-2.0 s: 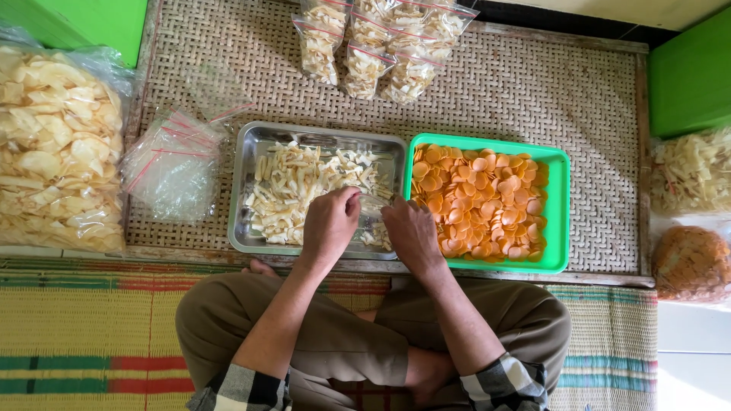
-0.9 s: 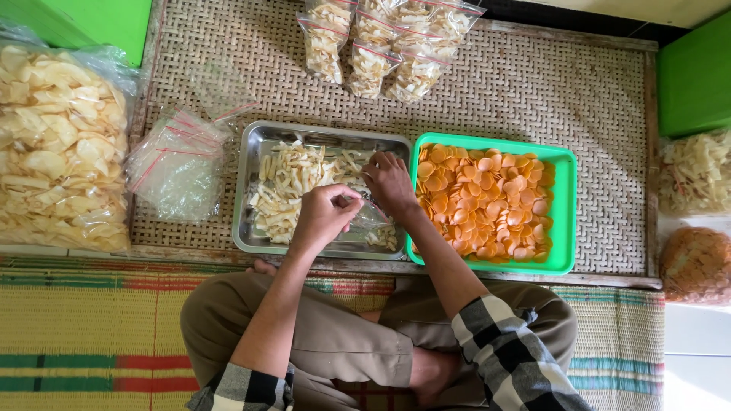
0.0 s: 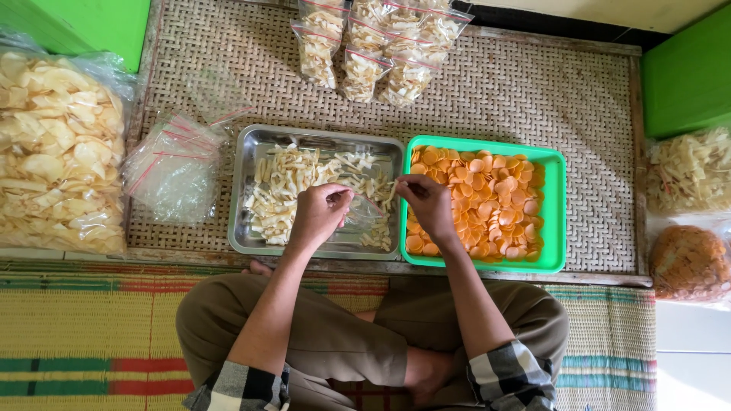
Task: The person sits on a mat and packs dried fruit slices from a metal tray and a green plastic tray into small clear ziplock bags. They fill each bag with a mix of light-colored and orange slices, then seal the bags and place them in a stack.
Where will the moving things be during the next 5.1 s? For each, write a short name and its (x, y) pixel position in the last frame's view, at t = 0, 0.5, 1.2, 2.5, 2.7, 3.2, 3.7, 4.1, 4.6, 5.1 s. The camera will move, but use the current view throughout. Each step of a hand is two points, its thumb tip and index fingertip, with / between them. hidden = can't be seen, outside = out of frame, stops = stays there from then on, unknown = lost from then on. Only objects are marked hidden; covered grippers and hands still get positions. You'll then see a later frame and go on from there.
small clear ziplock bag: (363, 210) (361, 212) (363, 213) (350, 207) (353, 208) (354, 212) (356, 211) (359, 205) (350, 209) (349, 216)
right hand: (398, 187)/(399, 181) (373, 209)/(367, 204) (379, 201)/(377, 193) (370, 188)/(374, 183) (379, 198)/(385, 191) (357, 209)/(360, 208) (368, 228)/(368, 215) (369, 221)/(370, 226) (384, 190)/(382, 181) (338, 179)/(334, 162)

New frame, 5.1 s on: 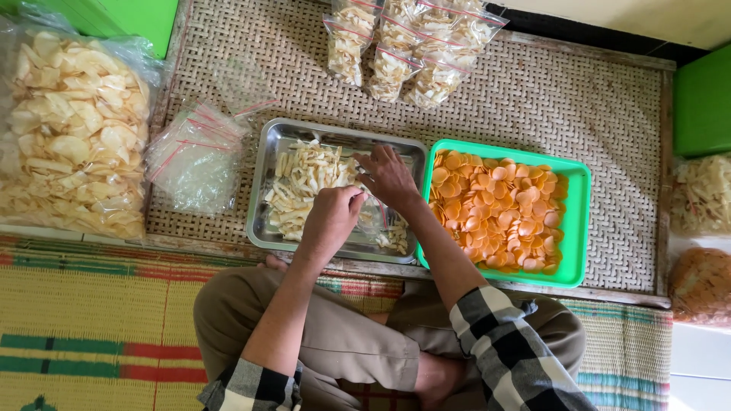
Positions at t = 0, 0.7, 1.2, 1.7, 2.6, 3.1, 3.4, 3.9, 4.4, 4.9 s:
left hand: (364, 199)/(366, 201) (363, 201)/(363, 206) (365, 196)/(365, 202) (366, 195)/(366, 201) (358, 196)/(360, 213) (355, 199)/(356, 215) (355, 197)/(357, 209) (359, 195)/(359, 207) (355, 193)/(355, 205) (357, 195)/(354, 211)
right hand: (358, 177)/(356, 160) (365, 181)/(364, 172) (400, 176)/(399, 173) (392, 198)/(387, 192) (375, 191)/(372, 177) (371, 183)/(373, 180) (395, 189)/(398, 183) (377, 206)/(377, 197) (381, 181)/(376, 171) (377, 180)/(377, 174)

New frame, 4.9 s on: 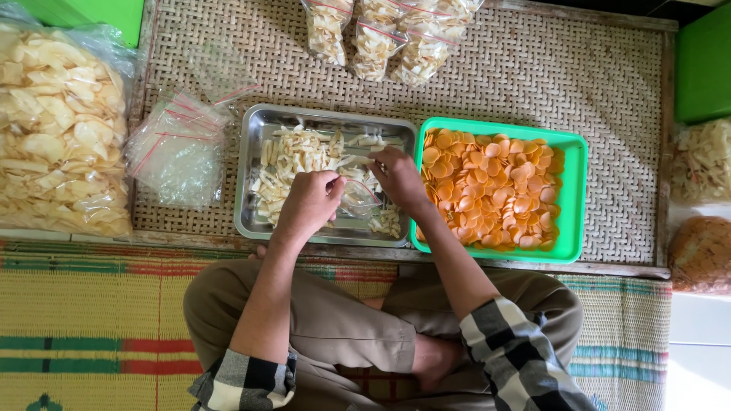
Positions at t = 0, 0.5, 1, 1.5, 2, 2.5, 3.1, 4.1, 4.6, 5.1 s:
small clear ziplock bag: (359, 196) (359, 198) (360, 196) (363, 197) (367, 211) (372, 207) (371, 202) (368, 205) (367, 211) (369, 213)
left hand: (343, 181)/(341, 199) (350, 182)/(347, 196) (355, 184)/(353, 199) (356, 191)/(342, 198) (364, 200)/(363, 197) (361, 195)/(362, 190) (361, 191)/(362, 193) (351, 199)/(360, 195) (357, 198)/(358, 202) (360, 202)/(361, 201)
right hand: (366, 165)/(365, 159) (372, 195)/(374, 190) (369, 191)/(370, 190) (378, 205)/(373, 212) (378, 216)/(379, 227) (395, 174)/(378, 166) (392, 164)/(393, 164) (382, 217)/(377, 215) (396, 196)/(385, 187) (379, 182)/(383, 175)

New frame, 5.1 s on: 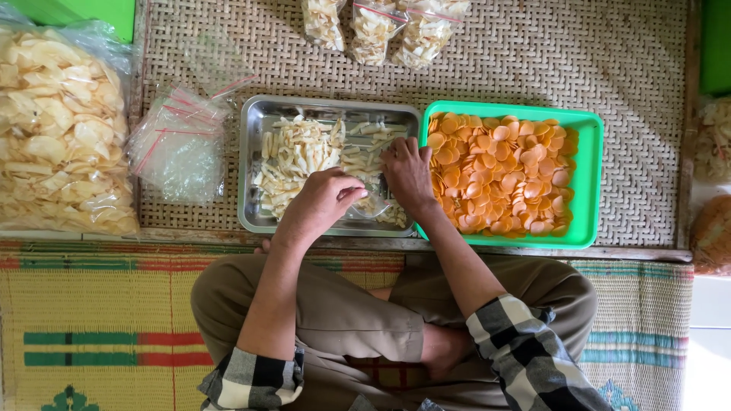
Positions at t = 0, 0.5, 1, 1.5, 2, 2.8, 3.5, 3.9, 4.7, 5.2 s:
left hand: (361, 191)/(363, 190) (363, 188)/(362, 188) (362, 188)/(363, 188) (352, 189)/(358, 193) (349, 193)/(351, 198) (355, 188)/(355, 195) (355, 198)/(356, 203) (357, 202)/(354, 207) (354, 188)/(349, 197) (357, 185)/(354, 198)
right hand: (383, 169)/(387, 161) (389, 165)/(391, 162) (395, 180)/(399, 176) (378, 186)/(373, 185) (373, 167)/(373, 162) (393, 194)/(395, 193) (380, 161)/(379, 152) (350, 169)/(353, 152) (388, 159)/(384, 159) (379, 193)/(384, 191)

